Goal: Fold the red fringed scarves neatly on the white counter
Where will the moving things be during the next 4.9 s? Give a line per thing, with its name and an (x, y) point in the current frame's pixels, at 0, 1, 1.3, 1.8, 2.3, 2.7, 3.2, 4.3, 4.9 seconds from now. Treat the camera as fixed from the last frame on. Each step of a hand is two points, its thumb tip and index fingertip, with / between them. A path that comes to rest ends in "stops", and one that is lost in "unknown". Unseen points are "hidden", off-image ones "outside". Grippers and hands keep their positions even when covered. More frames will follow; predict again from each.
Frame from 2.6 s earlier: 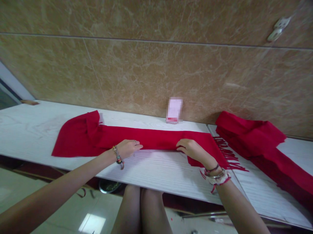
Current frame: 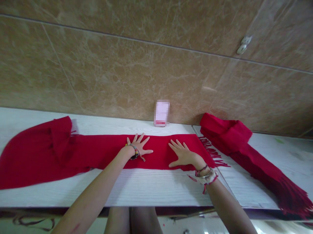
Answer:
red fringed scarf: (113, 148) (112, 148) (111, 149) (111, 148) (111, 148) (127, 156) (120, 154) (124, 148) (160, 146)
right hand: (168, 168)/(167, 144) (188, 139)/(188, 133) (164, 150)/(164, 141) (188, 142)/(189, 136) (185, 141)/(184, 136) (150, 159)/(147, 151) (134, 163)/(129, 161) (130, 165)/(130, 166) (187, 157)/(186, 162)

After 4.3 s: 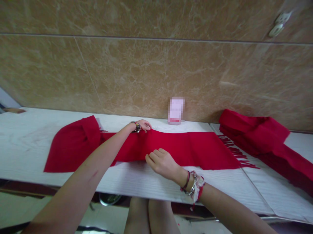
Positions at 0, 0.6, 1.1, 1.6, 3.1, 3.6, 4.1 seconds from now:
red fringed scarf: (142, 144) (178, 142) (201, 153) (190, 154) (171, 153) (168, 154) (170, 155)
left hand: (152, 131)/(152, 130) (183, 118)/(188, 113) (213, 131)/(217, 128) (199, 131)/(197, 128) unknown
right hand: (149, 159)/(148, 161) (209, 155)/(208, 159) (250, 160)/(240, 160) (240, 170)/(226, 154) (205, 144)/(202, 135) (182, 155)/(176, 143) (182, 156)/(176, 143)

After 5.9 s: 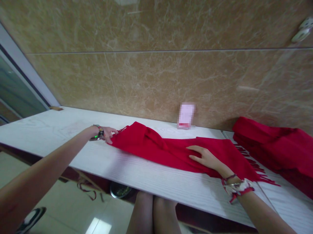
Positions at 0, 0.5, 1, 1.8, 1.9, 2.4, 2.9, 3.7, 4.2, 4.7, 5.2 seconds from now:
red fringed scarf: (174, 154) (174, 156) (172, 153) (167, 151) (166, 150) (167, 151) (165, 151) (167, 150) (170, 149) stops
left hand: (111, 141)/(116, 135) (123, 140)/(123, 139) unknown
right hand: (189, 155)/(185, 149) (189, 156)/(185, 150) (189, 156)/(185, 150) (178, 154)/(169, 149) (179, 157)/(168, 152) (178, 164)/(168, 157) (177, 165)/(166, 161) (177, 164)/(168, 162) (176, 165)/(168, 161) (178, 162)/(171, 159) (179, 164)/(170, 161)

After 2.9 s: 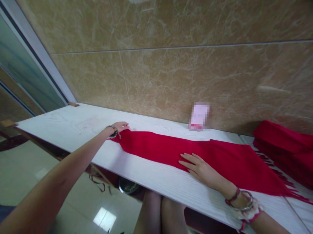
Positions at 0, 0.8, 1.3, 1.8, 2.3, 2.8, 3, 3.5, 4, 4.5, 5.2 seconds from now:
red fringed scarf: (176, 152) (178, 152) (182, 151) stops
left hand: (127, 128)/(127, 127) (128, 130)/(125, 124) (118, 140)/(126, 131) (122, 139)/(125, 138) (116, 142)/(124, 140) unknown
right hand: (189, 168)/(178, 163) (189, 167)/(179, 164) (188, 168)/(179, 163) (191, 165)/(182, 161) (191, 168)/(181, 164) (193, 166)/(181, 159) (196, 164)/(185, 155) (192, 169)/(182, 164) (191, 171)/(182, 168) (191, 170)/(182, 168) (188, 172)/(177, 169)

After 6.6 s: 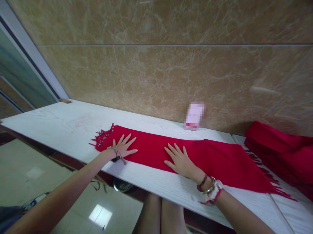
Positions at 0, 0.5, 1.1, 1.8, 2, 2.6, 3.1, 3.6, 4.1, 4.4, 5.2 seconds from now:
red fringed scarf: (169, 153) (167, 154) (166, 153) (178, 153) (177, 153) (178, 151) (180, 151) (175, 155) (174, 154) (175, 156) (173, 154)
left hand: (137, 150)/(136, 138) (146, 147)/(143, 135) unknown
right hand: (164, 162)/(164, 148) (162, 168)/(166, 147) (161, 169)/(167, 146) (147, 166)/(155, 146) (147, 168)/(155, 145) (145, 152)/(149, 139) (144, 147)/(147, 138) (125, 147)/(125, 138) (126, 146)/(126, 138) unknown

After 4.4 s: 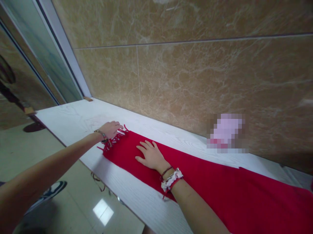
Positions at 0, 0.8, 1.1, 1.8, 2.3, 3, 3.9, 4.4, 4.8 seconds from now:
left hand: (116, 132)/(122, 132) (111, 130)/(114, 129) (118, 135)/(127, 135) (115, 130)/(120, 130) (112, 137)/(117, 135) (108, 138)/(118, 138) (107, 141)/(114, 140) (103, 144)/(111, 144) (100, 141)/(104, 142)

